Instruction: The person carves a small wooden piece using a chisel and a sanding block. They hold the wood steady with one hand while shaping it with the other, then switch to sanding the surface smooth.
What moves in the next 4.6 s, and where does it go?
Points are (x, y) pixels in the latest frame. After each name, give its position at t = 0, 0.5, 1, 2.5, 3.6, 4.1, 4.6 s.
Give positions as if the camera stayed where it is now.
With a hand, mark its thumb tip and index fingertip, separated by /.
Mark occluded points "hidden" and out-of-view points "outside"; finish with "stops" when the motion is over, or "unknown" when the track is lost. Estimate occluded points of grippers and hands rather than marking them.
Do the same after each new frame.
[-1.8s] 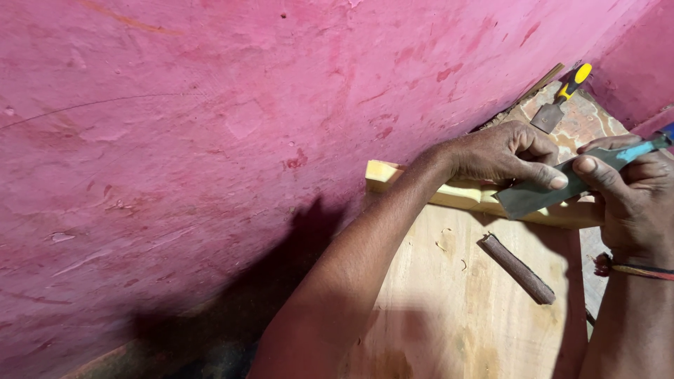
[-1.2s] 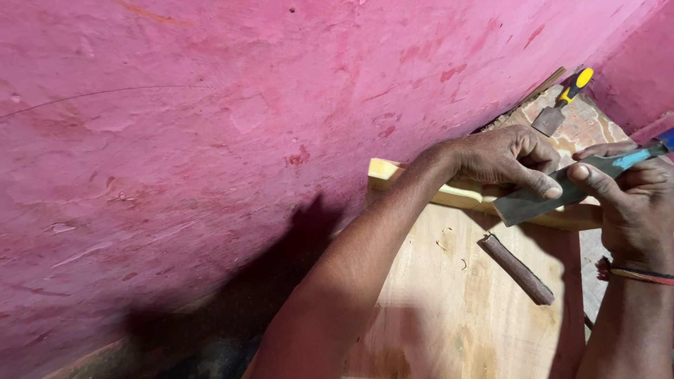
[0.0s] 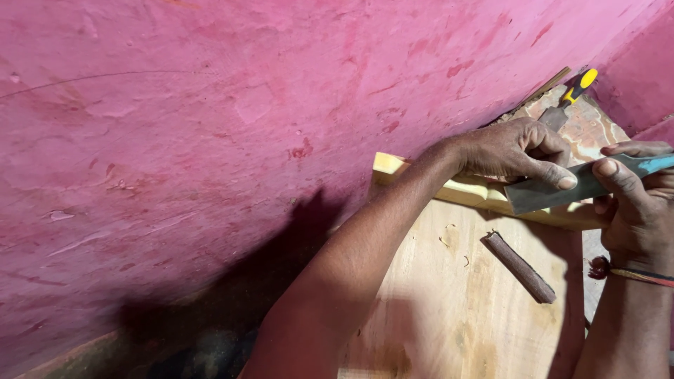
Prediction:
wide chisel with blue collar and wooden handle: (647, 165) (646, 165) (640, 164) (652, 170) (635, 170) (650, 168) (659, 170)
left hand: (569, 188)/(547, 188) (565, 188)/(538, 185) (563, 191)/(531, 181) (557, 196)/(542, 195) (558, 210)/(526, 196) (571, 188)/(551, 189) (575, 197)/(547, 187)
right hand: (602, 163)/(613, 159) (597, 164)/(610, 163) (592, 165)/(603, 159) (622, 164)/(613, 171) (590, 175)/(589, 176) (610, 167)/(607, 170) (619, 168)/(618, 173)

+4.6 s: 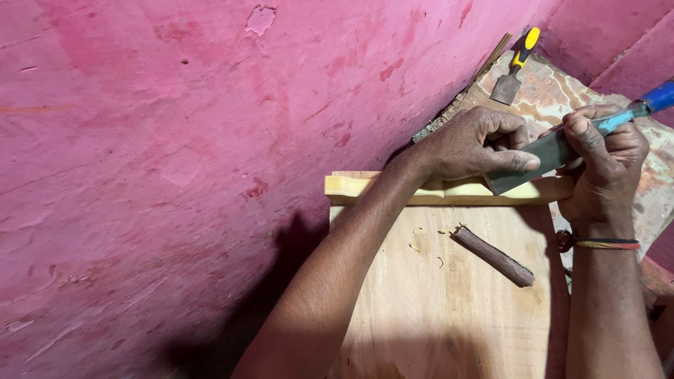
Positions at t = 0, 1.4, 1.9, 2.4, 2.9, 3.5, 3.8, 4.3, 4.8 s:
wide chisel with blue collar and wooden handle: (609, 123) (587, 130) (584, 123) (584, 116) (581, 123) (588, 122) (585, 121) (578, 120) (574, 128)
left hand: (535, 168)/(508, 163) (518, 187)/(486, 173) (516, 185)/(484, 171) (516, 169)/(506, 166) (523, 172)/(490, 165) (516, 158)/(505, 163) (520, 162)/(503, 163) (518, 168)/(481, 157) (509, 178)/(480, 165)
right hand: (572, 128)/(573, 133) (549, 138)/(550, 139) (546, 137)/(546, 133) (549, 125)/(546, 125) (545, 130)/(543, 138) (559, 126)/(554, 136) (551, 129)/(548, 135) (545, 126)/(543, 135) (537, 137)/(536, 145)

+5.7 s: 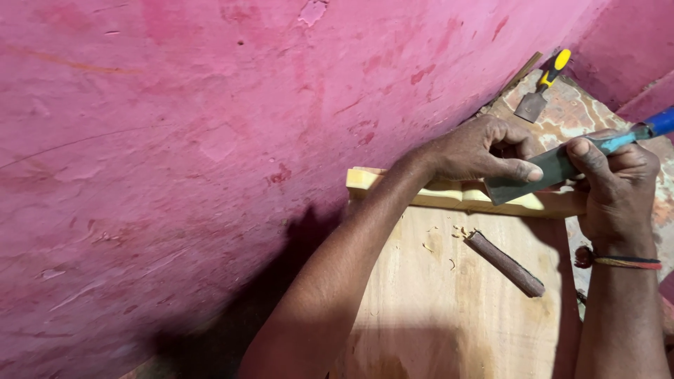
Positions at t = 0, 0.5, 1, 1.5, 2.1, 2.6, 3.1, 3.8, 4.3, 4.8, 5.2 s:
wide chisel with blue collar and wooden handle: (612, 143) (610, 141) (611, 141) (607, 143) (590, 152) (610, 144) (610, 141) (606, 141) (602, 147) (599, 143) (598, 137)
left hand: (539, 181)/(527, 175) (539, 176)/(510, 171) (537, 176)/(507, 169) (532, 180)/(504, 171) (520, 201)/(496, 186) (525, 183)/(513, 178) (528, 176)/(510, 173) (526, 186)/(512, 183) (518, 192)/(513, 190) (517, 186)/(515, 183) (522, 183)/(513, 182)
right hand: (575, 147)/(569, 156) (573, 143)/(566, 153) (574, 146)/(570, 154) (568, 149)/(565, 156) (558, 163)/(556, 167) (573, 148)/(566, 156) (572, 144)/(564, 155) (566, 147)/(562, 154) (561, 153)/(558, 156) (561, 151)/(556, 151) (566, 143)/(560, 145)

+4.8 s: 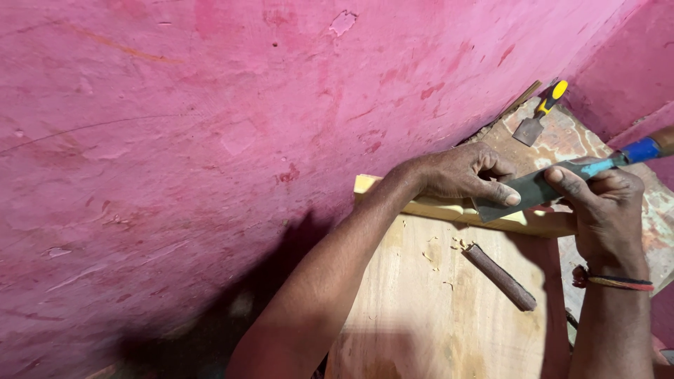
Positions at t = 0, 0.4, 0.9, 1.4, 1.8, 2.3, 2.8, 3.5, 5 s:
wide chisel with blue collar and wooden handle: (592, 168) (592, 163) (596, 165) (594, 172) (589, 175) (608, 171) stops
left hand: (514, 204)/(511, 201) (519, 201)/(510, 200) (517, 199)/(512, 198) (516, 203)/(509, 203) (514, 212)/(496, 210) (522, 196)/(506, 198) (514, 202)/(496, 197) (520, 197)/(510, 200) (515, 205)/(497, 195)
right hand: (557, 174)/(552, 174) (562, 167)/(555, 169) (561, 170)/(556, 171) (557, 173)/(552, 179) (556, 179)/(552, 182) (574, 172)/(570, 185) (572, 174)/(565, 178) (584, 173)/(584, 190) (573, 175)/(574, 181)

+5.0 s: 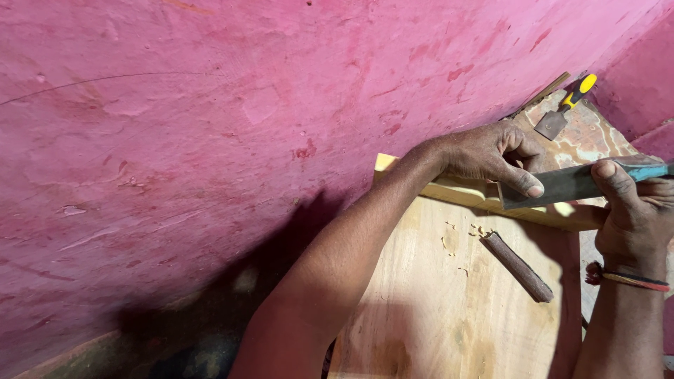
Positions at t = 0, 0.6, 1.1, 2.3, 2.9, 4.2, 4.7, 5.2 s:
wide chisel with blue collar and wooden handle: (639, 173) (633, 173) (673, 184) outside (640, 175) (632, 179) (625, 179) (626, 174)
left hand: (536, 197)/(517, 186) (533, 200)/(511, 185) (545, 158)/(543, 176) (537, 141)/(517, 175) (550, 198)/(536, 198) (535, 204)/(512, 195) (534, 213)/(512, 204) (543, 204)/(524, 198)
right hand: (598, 171)/(598, 177) (593, 168)/(591, 171) (653, 174)/(637, 183) (626, 187)/(640, 184) (575, 182)/(598, 171) (564, 191)/(588, 179) (560, 195)/(578, 181) (564, 187)/(581, 173)

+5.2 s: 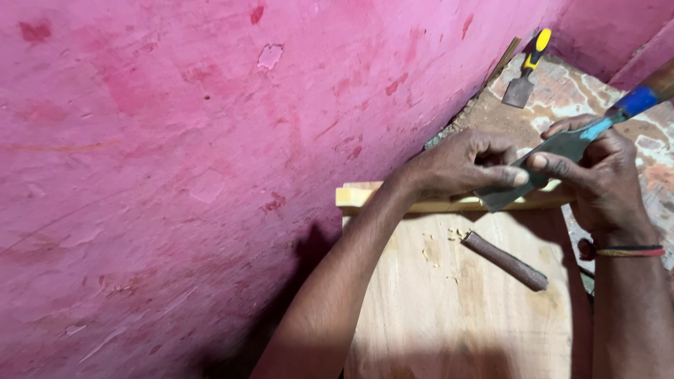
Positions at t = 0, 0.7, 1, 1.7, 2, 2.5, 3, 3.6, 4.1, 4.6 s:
wide chisel with blue collar and wooden handle: (593, 131) (595, 125) (591, 130) (598, 127) (604, 128) (618, 129) (608, 128) (590, 133) (602, 128) (582, 135)
left hand: (521, 183)/(503, 181) (528, 170)/(498, 164) (524, 176)/(496, 173) (527, 167)/(505, 172) (531, 162)/(510, 167) (536, 167)/(529, 165) (533, 170)/(510, 167) (520, 187)/(495, 180) (531, 170)/(500, 166) (519, 191)/(492, 180)
right hand: (538, 160)/(550, 140) (537, 150)/(549, 136) (534, 157)/(545, 143) (542, 151)/(556, 143) (546, 146)/(561, 137) (561, 150)/(579, 138) (549, 153)/(570, 138) (538, 161)/(549, 146) (543, 153)/(560, 143) (532, 165)/(542, 152)

